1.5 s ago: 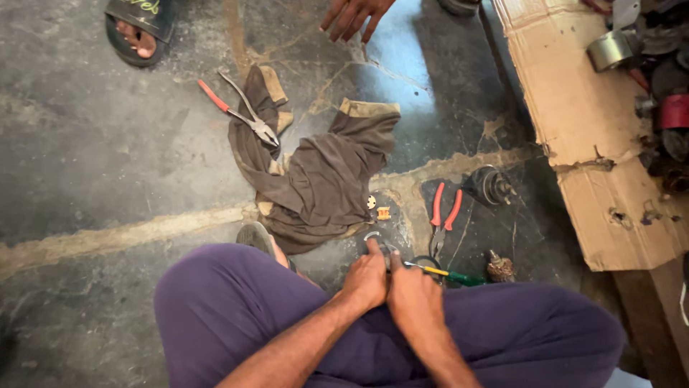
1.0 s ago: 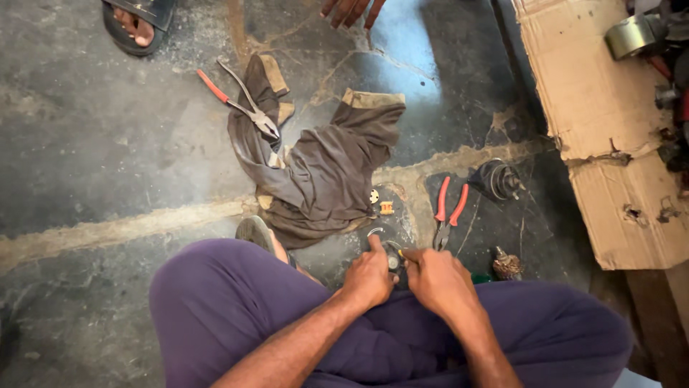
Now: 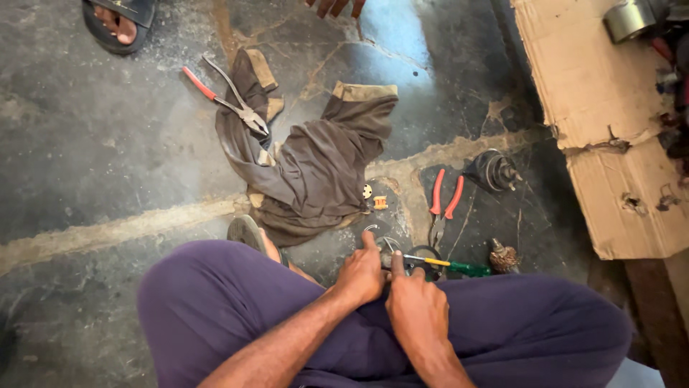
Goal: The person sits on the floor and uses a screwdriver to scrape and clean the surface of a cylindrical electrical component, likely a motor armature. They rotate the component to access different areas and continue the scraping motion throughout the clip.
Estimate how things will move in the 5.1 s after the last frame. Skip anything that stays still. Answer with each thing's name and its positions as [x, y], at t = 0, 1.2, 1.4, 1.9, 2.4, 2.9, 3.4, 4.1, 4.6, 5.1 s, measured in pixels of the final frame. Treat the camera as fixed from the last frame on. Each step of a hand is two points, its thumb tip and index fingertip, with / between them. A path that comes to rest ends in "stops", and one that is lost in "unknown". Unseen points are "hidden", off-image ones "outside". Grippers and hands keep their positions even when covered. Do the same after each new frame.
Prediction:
round metal motor end cap: [386, 258] [385, 255] [384, 258] [383, 256] [383, 256] [383, 261] [379, 263] [386, 276] [380, 262] [381, 264]
green and yellow screwdriver: [395, 257] [396, 254] [396, 254] [398, 246] [398, 250] [400, 257] [397, 259] [428, 317] [403, 267] [390, 247]
left hand: [389, 274]/[366, 239] [389, 272]/[362, 237] [388, 268]/[362, 238] [387, 272]/[359, 236] [387, 274]/[356, 235] [387, 277]/[360, 240] [388, 279]/[352, 231] [389, 293]/[365, 248] [375, 276]/[362, 228] [373, 268]/[357, 221]
right hand: [392, 279]/[398, 253] [401, 269]/[400, 261] [391, 276]/[399, 241] [405, 258]/[398, 246] [395, 273]/[399, 256] [392, 284]/[402, 257] [390, 278]/[404, 247] [420, 333]/[433, 317] [393, 273]/[407, 254] [393, 247]/[403, 224]

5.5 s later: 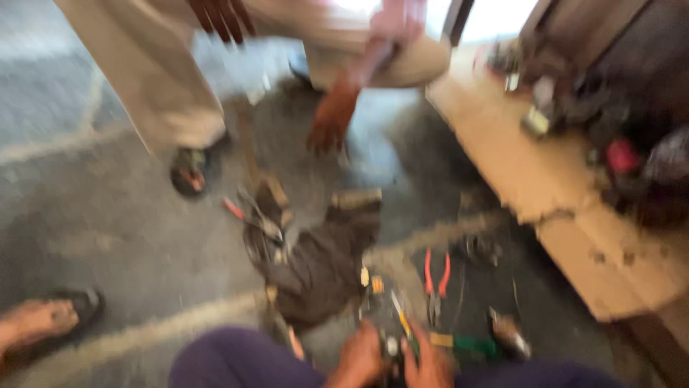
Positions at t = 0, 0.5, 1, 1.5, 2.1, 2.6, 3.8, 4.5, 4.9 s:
green and yellow screwdriver: [407, 327] [400, 330] [398, 330] [395, 327] [393, 329] [399, 326] hidden hidden hidden
left hand: [392, 366]/[364, 322] [394, 369]/[367, 330] [393, 370]/[365, 332] [393, 368]/[364, 329] [395, 351]/[363, 329] [395, 352]/[361, 329] [389, 295]/[361, 270] [390, 293]/[369, 266] [391, 304]/[371, 278]
right hand: [402, 340]/[405, 311] [402, 334]/[401, 328] [400, 331]/[402, 326] [401, 333]/[399, 330] [403, 359]/[399, 339] [405, 341]/[398, 332] [397, 329]/[396, 309] unknown

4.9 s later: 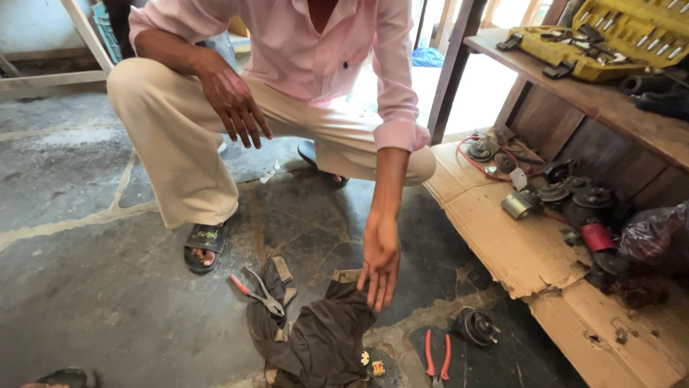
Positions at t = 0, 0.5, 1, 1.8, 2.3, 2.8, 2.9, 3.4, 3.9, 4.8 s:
left hand: outside/[370, 363] outside outside outside outside outside outside outside outside outside
right hand: [393, 381]/[393, 361] outside outside outside outside outside outside outside outside outside

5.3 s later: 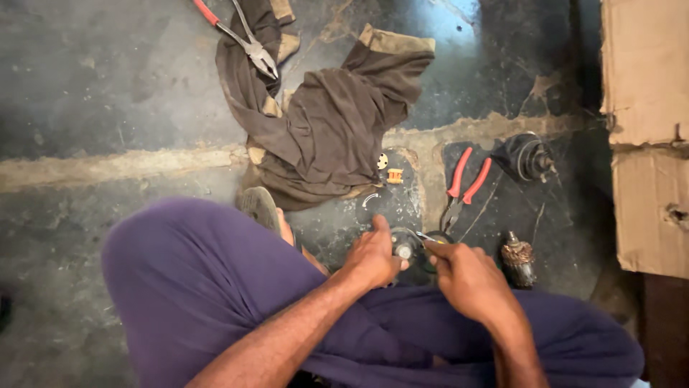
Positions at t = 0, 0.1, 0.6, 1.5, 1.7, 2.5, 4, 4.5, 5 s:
right hand: [437, 259]/[427, 241] [440, 258]/[430, 241] [434, 257]/[425, 239] [420, 273]/[424, 241] [430, 263]/[424, 243] [424, 272]/[423, 244] [430, 270]/[425, 242] [427, 277]/[429, 250] [438, 260]/[431, 243]

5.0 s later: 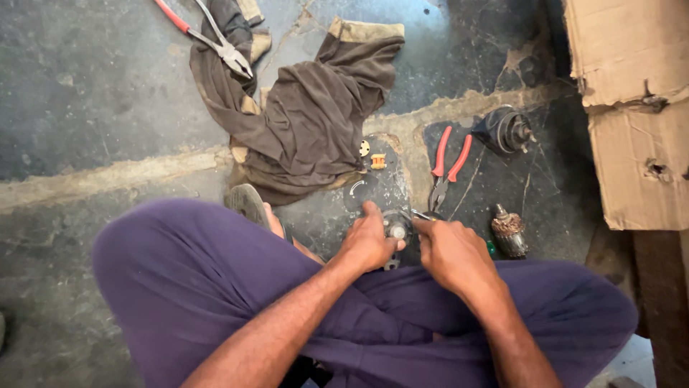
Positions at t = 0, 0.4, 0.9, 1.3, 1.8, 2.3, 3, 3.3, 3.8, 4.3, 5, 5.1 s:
green and yellow screwdriver: [430, 220] [416, 226] [418, 230] [425, 220] [417, 222] [419, 227] [416, 227] [410, 236] [423, 230] [415, 230] [416, 226] [418, 226]
right hand: [425, 238]/[418, 222] [420, 249]/[415, 224] [421, 249]/[419, 226] [431, 236]/[421, 220] [423, 238]/[417, 217] [419, 251]/[419, 226] [421, 248]/[415, 223] [414, 258]/[414, 223] [427, 240]/[420, 223] [418, 249]/[414, 225] [420, 241]/[414, 223] [422, 238]/[415, 222]

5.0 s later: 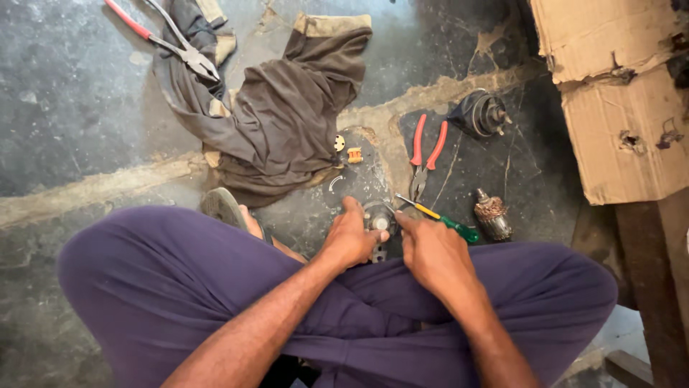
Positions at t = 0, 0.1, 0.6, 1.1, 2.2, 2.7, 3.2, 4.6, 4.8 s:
round metal motor end cap: [380, 222] [380, 222] [382, 222] [381, 220] [380, 216] [384, 221] [394, 221] [382, 216] [382, 217]
green and yellow screwdriver: [403, 219] [404, 218] [404, 223] [403, 222] [400, 219] [406, 213] [413, 217] [401, 204] [399, 203]
left hand: [385, 233]/[355, 210] [386, 234]/[355, 209] [384, 233]/[354, 207] [386, 231]/[352, 208] [384, 227]/[352, 204] [389, 233]/[356, 208] [399, 235]/[364, 203] [394, 222]/[356, 214] [394, 223]/[357, 215]
right hand: [407, 233]/[400, 216] [409, 230]/[401, 215] [404, 247]/[405, 217] [404, 237]/[401, 217] [400, 241]/[405, 205] [411, 234]/[404, 217] [405, 231]/[412, 202] [409, 217]/[400, 203] [405, 217]/[398, 205]

